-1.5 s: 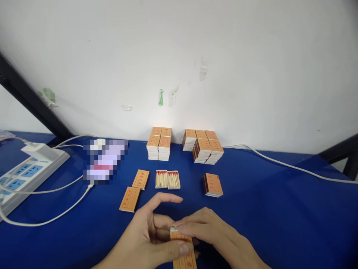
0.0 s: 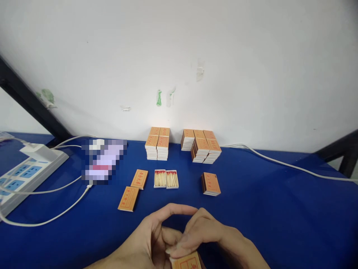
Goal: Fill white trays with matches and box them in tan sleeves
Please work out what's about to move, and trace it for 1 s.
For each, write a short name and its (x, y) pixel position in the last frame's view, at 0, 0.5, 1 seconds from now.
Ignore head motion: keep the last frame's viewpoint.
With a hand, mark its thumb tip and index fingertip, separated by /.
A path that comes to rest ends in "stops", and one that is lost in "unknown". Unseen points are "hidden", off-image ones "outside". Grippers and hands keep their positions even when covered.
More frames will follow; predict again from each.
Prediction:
tan matchbox: (186, 262) (191, 265) (195, 250)
left hand: (188, 266)/(194, 214) outside/(193, 214) outside/(194, 207)

